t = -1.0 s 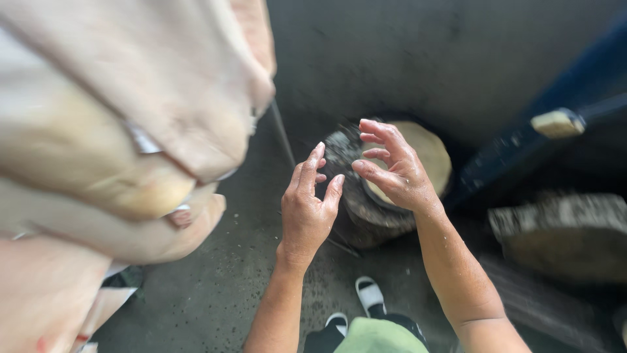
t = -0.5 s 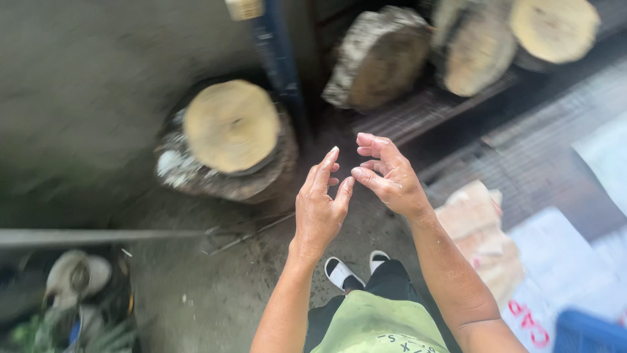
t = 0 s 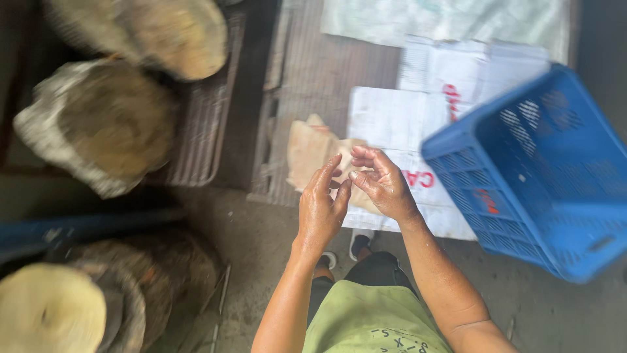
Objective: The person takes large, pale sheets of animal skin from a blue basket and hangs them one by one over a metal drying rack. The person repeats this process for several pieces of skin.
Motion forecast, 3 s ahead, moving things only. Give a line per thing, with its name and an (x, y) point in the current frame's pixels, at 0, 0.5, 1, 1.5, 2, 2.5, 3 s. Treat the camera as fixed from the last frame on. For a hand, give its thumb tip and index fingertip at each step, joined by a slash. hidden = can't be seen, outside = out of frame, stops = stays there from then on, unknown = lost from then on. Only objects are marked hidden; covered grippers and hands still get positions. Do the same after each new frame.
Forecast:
small pale scrap of skin: hidden (472, 148) (472, 148) (472, 148) (475, 146) (495, 142) (399, 152)
left hand: (348, 184)/(339, 155) (524, 174)/(529, 155) (519, 169)/(519, 155) (469, 150)/(466, 136) (478, 148)/(470, 146) (504, 133)/(501, 133) (398, 163)/(394, 156)
right hand: (352, 176)/(354, 151) (526, 176)/(533, 167) (524, 165)/(524, 163) (480, 150)/(481, 143) (480, 141)/(478, 144) (487, 151)/(489, 143) (403, 169)/(410, 161)

